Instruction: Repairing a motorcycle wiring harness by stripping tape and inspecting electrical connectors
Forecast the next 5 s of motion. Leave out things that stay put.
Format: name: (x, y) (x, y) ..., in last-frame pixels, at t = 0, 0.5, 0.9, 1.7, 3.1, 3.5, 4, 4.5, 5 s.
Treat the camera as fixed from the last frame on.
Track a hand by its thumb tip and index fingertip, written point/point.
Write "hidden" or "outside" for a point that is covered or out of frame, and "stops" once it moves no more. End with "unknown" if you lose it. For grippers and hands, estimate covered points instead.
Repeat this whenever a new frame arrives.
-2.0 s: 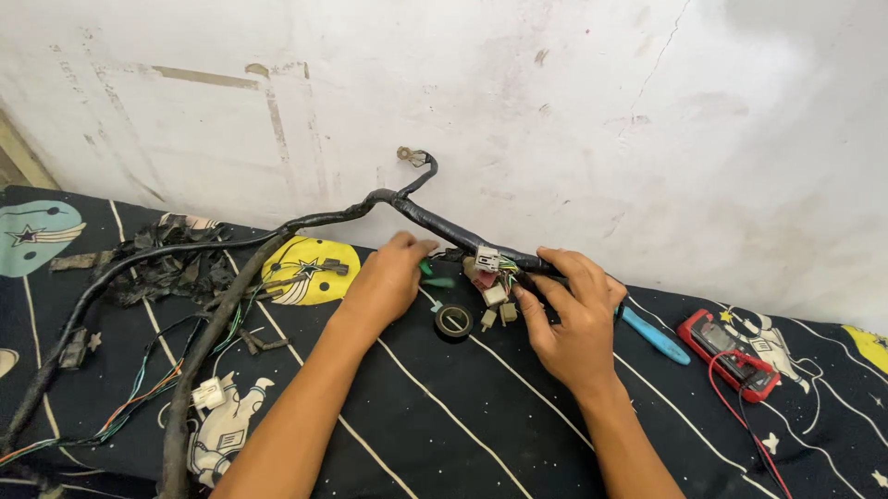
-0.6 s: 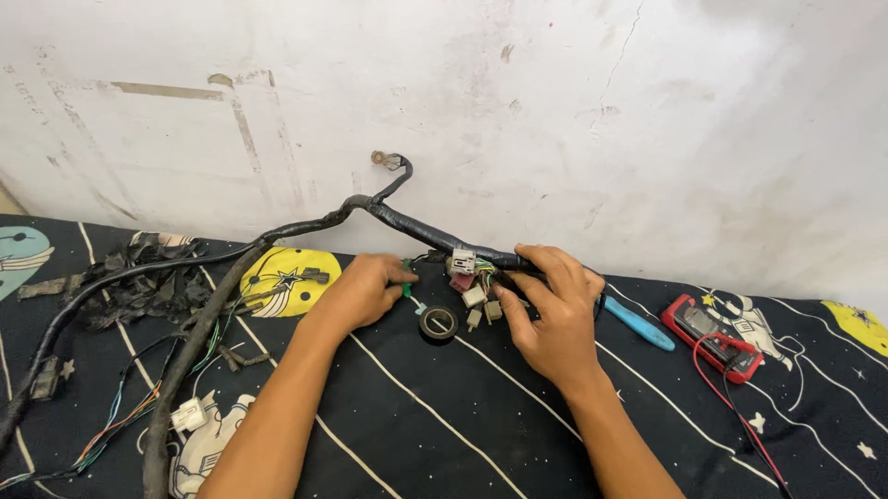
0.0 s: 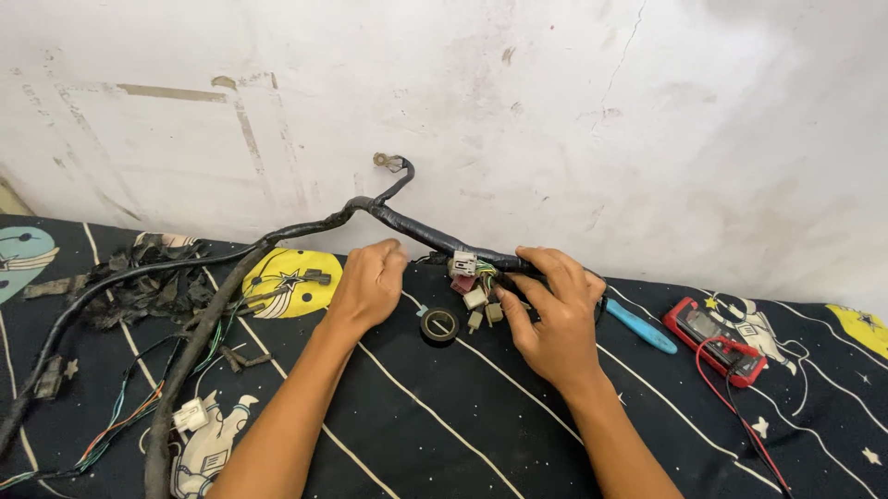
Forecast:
crumpled green tape: (410, 271) (408, 260) (408, 276) (429, 295) (423, 287) hidden hidden hidden (413, 304)
left hand: (401, 252)/(393, 276) (399, 251)/(414, 228) (393, 278)/(415, 266) (414, 299)/(423, 295) (401, 313)/(415, 283) (408, 294)/(410, 291) (410, 301)/(412, 293) (409, 299)/(407, 292) (400, 306)/(410, 296)

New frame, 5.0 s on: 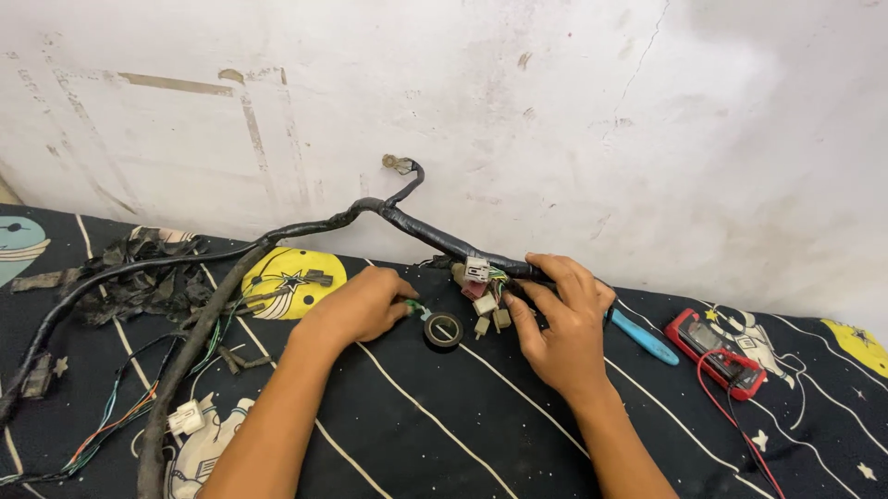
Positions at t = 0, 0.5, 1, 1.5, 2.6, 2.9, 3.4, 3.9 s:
crumpled green tape: (413, 306) (406, 275) (399, 244) (396, 273) hidden hidden (310, 304) (325, 303)
left hand: (402, 308)/(412, 298) (419, 267)/(422, 258) (398, 247)/(404, 237) (395, 279)/(393, 257) (412, 262)/(395, 273) (409, 246)/(385, 285) (161, 215)/(163, 197) (307, 313)/(312, 307)

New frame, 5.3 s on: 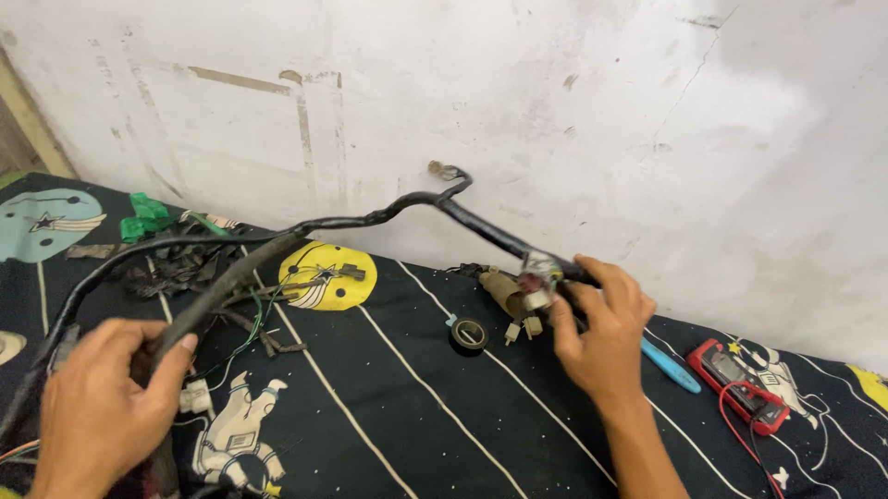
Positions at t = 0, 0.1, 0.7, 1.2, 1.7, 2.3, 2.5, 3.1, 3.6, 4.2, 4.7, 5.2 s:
black motorcycle wiring harness: (425, 198) (438, 191) (488, 128) (453, 88) (483, 241) (454, 238) (471, 245) (265, 158) (300, 209) (235, 203) (245, 220) (251, 218)
left hand: (187, 348)/(168, 344) (165, 332)/(143, 319) outside (21, 72)/(9, 89) (354, 337)/(352, 333) (561, 296)/(583, 296) (491, 277)/(536, 272) (394, 219)/(468, 204) (446, 236)/(506, 249) (397, 212)/(469, 227) (379, 261)/(463, 254) (458, 371)/(413, 417)
right hand: (555, 301)/(565, 287) (571, 294)/(581, 282) (676, 248)/(685, 244) (858, 137)/(850, 97) (665, 157)/(699, 147) (496, 160)/(537, 135) (286, 183)/(422, 184) (475, 311)/(469, 257) (491, 300)/(480, 294) (467, 312)/(468, 287) (467, 294)/(477, 295) (461, 297)/(473, 292)

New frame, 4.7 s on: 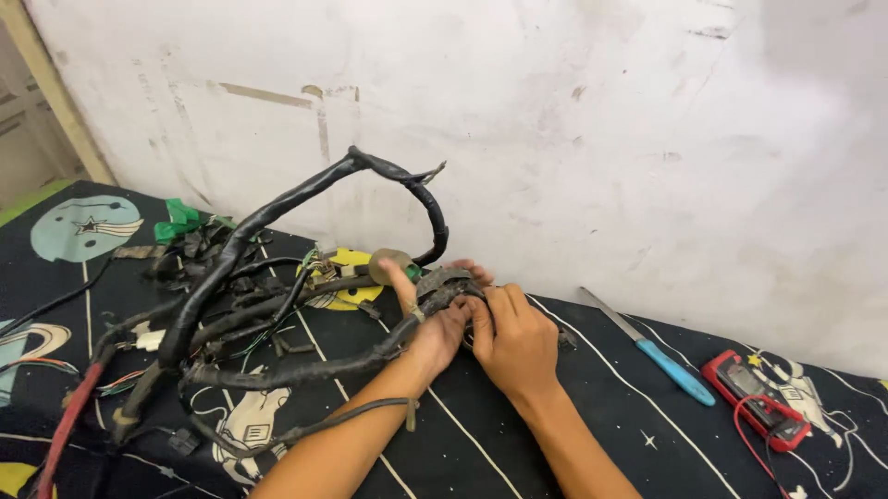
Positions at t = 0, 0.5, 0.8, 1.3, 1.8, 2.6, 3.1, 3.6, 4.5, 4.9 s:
black motorcycle wiring harness: (264, 222) (267, 220) (267, 222) (285, 216) (274, 233) (278, 233) (281, 233) (283, 239) (275, 236) (273, 237)
strip of old black tape: hidden hidden hidden (446, 365) (439, 335) (435, 333) (443, 344) (448, 332) (429, 313) (426, 311)
left hand: (388, 264)/(471, 259) (451, 372)/(406, 414) (424, 324)/(407, 297) (449, 353)/(431, 349) (422, 344)/(429, 347) (415, 346)/(398, 334) (415, 345)/(405, 338) (428, 343)/(426, 333) (414, 311)/(402, 324) (417, 326)/(405, 337)
right hand: (471, 299)/(482, 301) (464, 302)/(476, 297) (467, 295)/(480, 294) (471, 291)/(482, 286) (430, 345)/(457, 354) (431, 342)/(437, 352) (456, 346)/(465, 364) (463, 320)/(456, 341) (439, 335)/(438, 325) (439, 345)/(429, 331)

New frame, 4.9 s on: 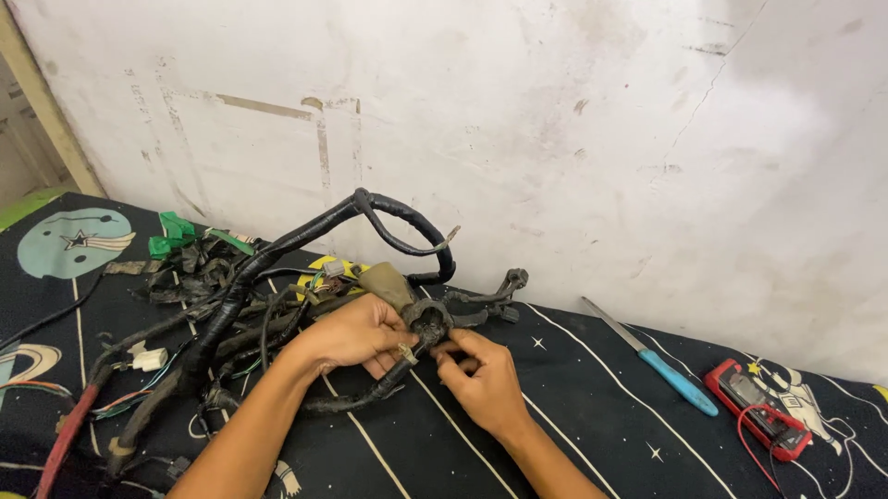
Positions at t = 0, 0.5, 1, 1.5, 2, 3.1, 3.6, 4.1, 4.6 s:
strip of old black tape: (429, 324) (428, 328) (429, 330) (427, 328) (428, 333) (441, 369) (464, 358) (463, 334) (455, 337)
left hand: (421, 340)/(408, 352) (418, 344)/(403, 352) (410, 354)/(402, 360) (416, 335)/(406, 360) (408, 343)/(398, 362) (411, 377)/(403, 382) (414, 376)/(402, 382) (416, 386)/(412, 385) (410, 363)/(427, 372)
right hand: (444, 359)/(433, 345) (427, 362)/(429, 342) (436, 354)/(441, 361) (418, 367)/(428, 352) (408, 376)/(420, 349) (460, 373)/(451, 387) (480, 356)/(473, 372) (492, 319)/(480, 335) (480, 322)/(479, 326)

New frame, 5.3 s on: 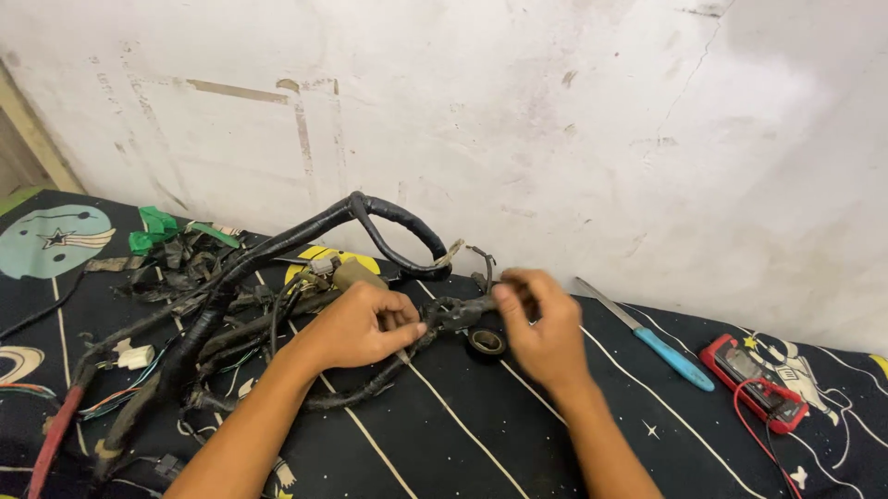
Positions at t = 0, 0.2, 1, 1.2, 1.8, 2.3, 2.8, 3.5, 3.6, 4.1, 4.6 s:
black motorcycle wiring harness: (264, 254) (248, 258) (245, 262) (239, 263) (226, 258) (222, 260) (218, 255) (242, 260) stops
blue-handled knife: (644, 334) (644, 334) (649, 339) (572, 367) (445, 373) (399, 379) (395, 362) (402, 366) (413, 353) (569, 290) (537, 350)
strip of old black tape: (458, 316) (435, 318) (427, 319) (419, 309) (404, 286) (401, 292) (397, 292) (372, 284) (364, 288) (365, 310) (354, 296)
left hand: (421, 330)/(418, 332) (414, 319)/(415, 320) (423, 311)/(424, 314) (412, 292)/(415, 298) (392, 266)/(396, 268) (395, 275)/(397, 277) (387, 276)/(387, 271) (358, 270)/(355, 268) (346, 279)/(356, 277) (376, 316)/(354, 326) (375, 292)/(364, 295)
right hand: (499, 286)/(503, 278) (571, 268)/(579, 268) (667, 387)/(680, 360) (604, 406)/(598, 372) (515, 342)/(513, 396) (467, 371)/(485, 363) (453, 359)/(478, 357) (447, 374)/(480, 371) (477, 361)/(502, 359) (593, 301)/(601, 309) (566, 337)/(588, 369)

